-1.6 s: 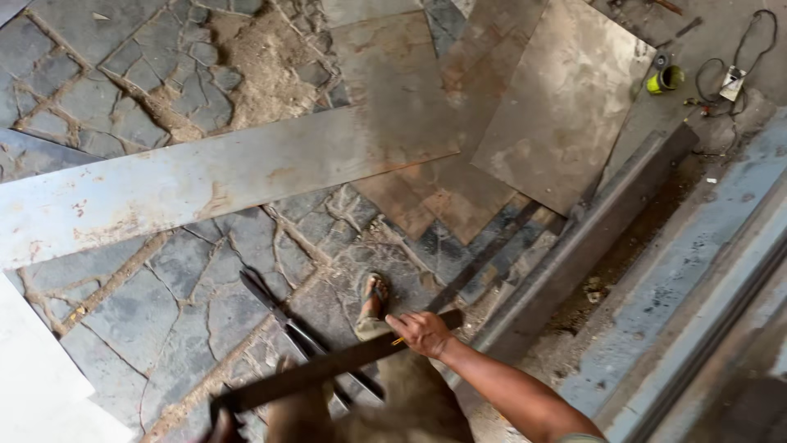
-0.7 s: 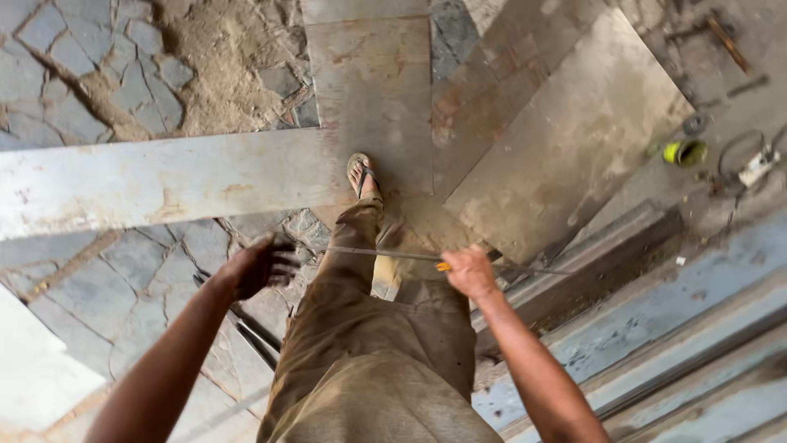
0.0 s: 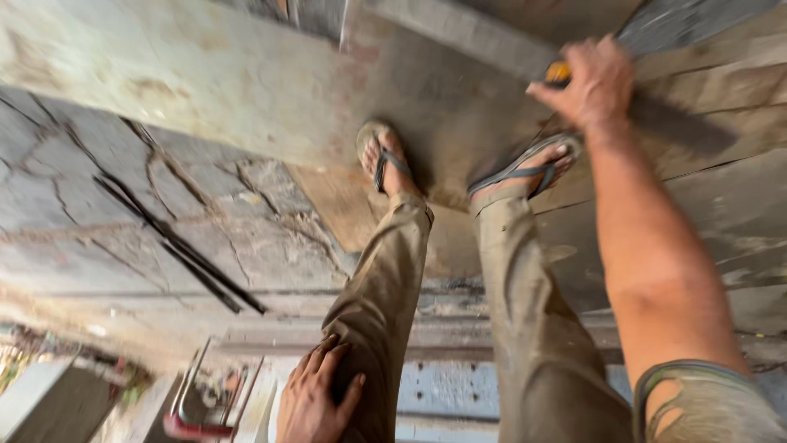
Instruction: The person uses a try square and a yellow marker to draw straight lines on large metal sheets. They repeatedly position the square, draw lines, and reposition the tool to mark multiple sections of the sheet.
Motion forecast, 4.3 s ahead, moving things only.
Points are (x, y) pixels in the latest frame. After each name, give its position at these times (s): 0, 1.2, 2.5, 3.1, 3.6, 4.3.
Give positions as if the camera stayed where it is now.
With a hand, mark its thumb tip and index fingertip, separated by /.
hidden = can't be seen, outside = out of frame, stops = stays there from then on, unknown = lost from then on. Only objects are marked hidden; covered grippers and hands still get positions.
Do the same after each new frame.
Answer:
L-shaped steel try square: (523, 58) (508, 40) (497, 44) (511, 49) stops
small yellow marker: (558, 73) (461, 200) (603, 88) (546, 104) (492, 114) (506, 126)
left hand: (358, 378)/(342, 339) (350, 361)/(338, 331) (341, 361)/(329, 330) (341, 358)/(329, 328) (343, 359)/(330, 328) (347, 361)/(334, 327)
right hand: (535, 92)/(569, 60) (473, 193)/(469, 186) (610, 90)/(626, 89) (571, 103)/(586, 63) (498, 118)/(525, 77) (507, 132)/(507, 130)

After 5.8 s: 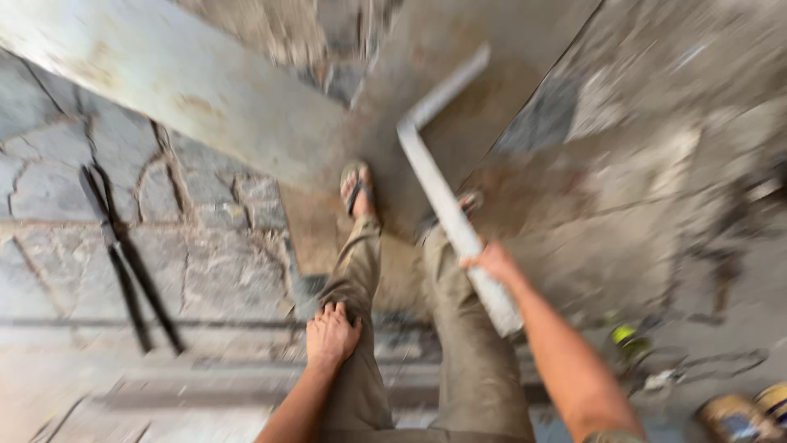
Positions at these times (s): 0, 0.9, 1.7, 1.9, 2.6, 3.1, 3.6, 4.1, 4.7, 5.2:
L-shaped steel try square: (454, 225) outside hidden hidden outside outside hidden hidden hidden outside
left hand: (358, 320)/(338, 307) outside outside outside outside outside unknown
right hand: (460, 266)/(480, 260) outside outside outside outside outside unknown

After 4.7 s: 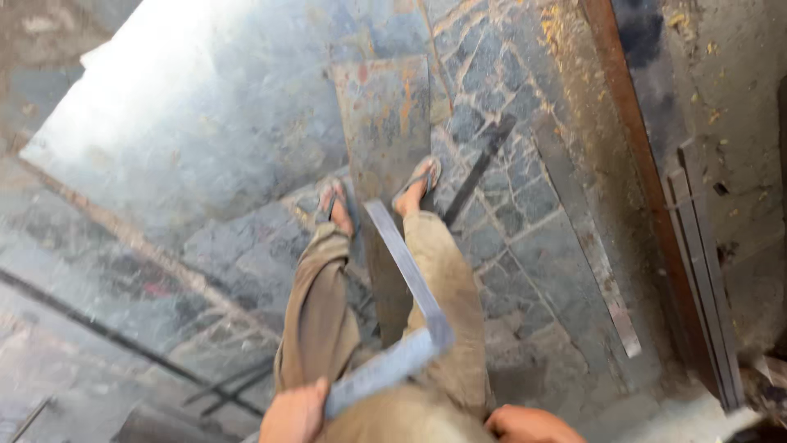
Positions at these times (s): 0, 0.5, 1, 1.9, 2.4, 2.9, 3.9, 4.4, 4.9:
L-shaped steel try square: (338, 394) (316, 138) (332, 89) (330, 86) (324, 86) stops
small yellow marker: hidden (391, 138) (391, 75) (387, 77) (350, 102) (363, 100) (346, 98) stops
left hand: (337, 404)/(319, 387) (339, 142)/(332, 133) (309, 101)/(304, 93) (314, 95)/(307, 79) stops
right hand: (479, 438)/(473, 419) (392, 144)/(394, 135) (388, 85)/(392, 74) (381, 86)/(384, 69) (353, 109)/(352, 101) (361, 97)/(371, 102) (346, 102)/(346, 94) (350, 102)/(349, 99) (346, 101)/(344, 95)

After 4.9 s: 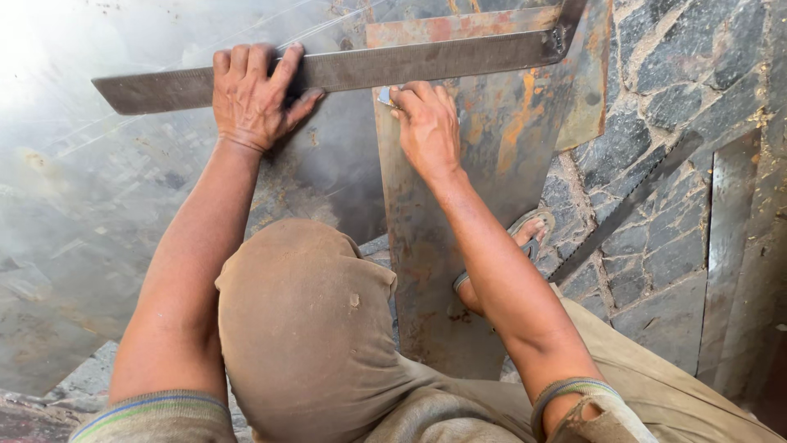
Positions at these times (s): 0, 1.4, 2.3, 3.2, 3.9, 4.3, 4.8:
small yellow marker: (396, 100) (415, 96) (408, 96) (446, 127) (457, 91) (454, 135) (450, 98)
right hand: (397, 112)/(392, 95) (410, 107)/(411, 91) (409, 105)/(408, 89) (442, 135)/(449, 116) (450, 102)/(457, 86) (451, 144)/(447, 132) (447, 115)/(449, 108)

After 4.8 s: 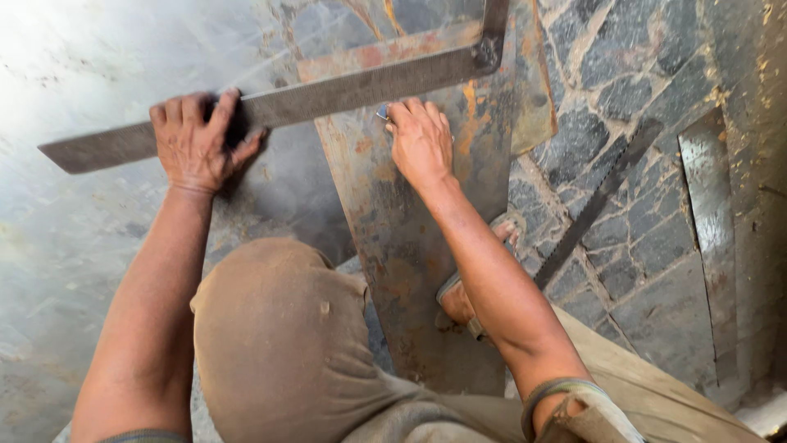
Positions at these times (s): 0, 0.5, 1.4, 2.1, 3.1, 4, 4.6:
L-shaped steel try square: (273, 108) (284, 98) stops
small yellow marker: (390, 116) (394, 186) (412, 113) (410, 162) (418, 136) (422, 106) (423, 128)
left hand: (258, 136)/(231, 102) (265, 124)/(239, 87) stops
right hand: (390, 133)/(390, 125) (391, 193)/(392, 179) (407, 124)/(413, 105) (413, 149)/(409, 142) (416, 142)/(418, 129) (417, 115)/(422, 102) (420, 146)/(418, 140)

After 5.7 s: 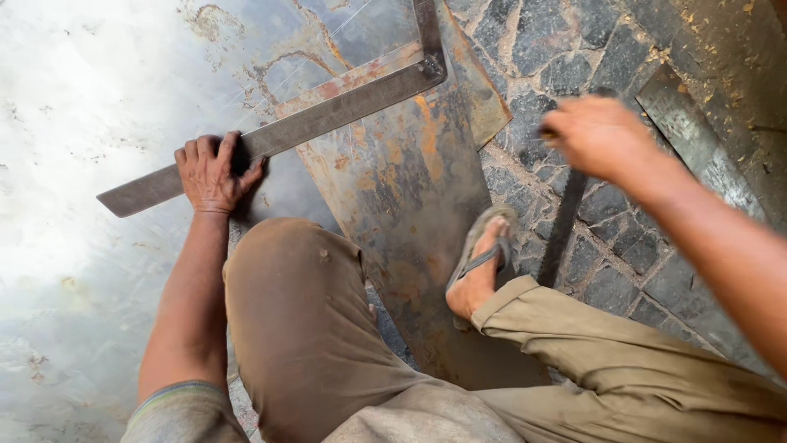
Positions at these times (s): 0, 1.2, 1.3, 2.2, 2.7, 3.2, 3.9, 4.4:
L-shaped steel try square: (277, 137) (295, 128) (294, 129) (288, 126) (286, 137) (296, 133) (297, 127) (294, 133)
small yellow marker: (550, 133) (421, 74) (421, 76) (388, 109) (391, 114) (421, 89) (425, 68) (417, 95)
left hand: (261, 162)/(234, 137) (273, 158)/(244, 135) (272, 160)/(244, 138) (269, 158)/(243, 140) (271, 160)/(246, 135) (279, 161)/(257, 138) (279, 155)/(254, 131) (280, 156)/(257, 129)
right hand: (552, 141)/(553, 133) (422, 93)/(413, 56) (423, 93)/(413, 55) (398, 126)/(394, 121) (394, 118)/(388, 108) (424, 110)/(418, 76) (425, 90)/(416, 54) (415, 102)/(410, 72)

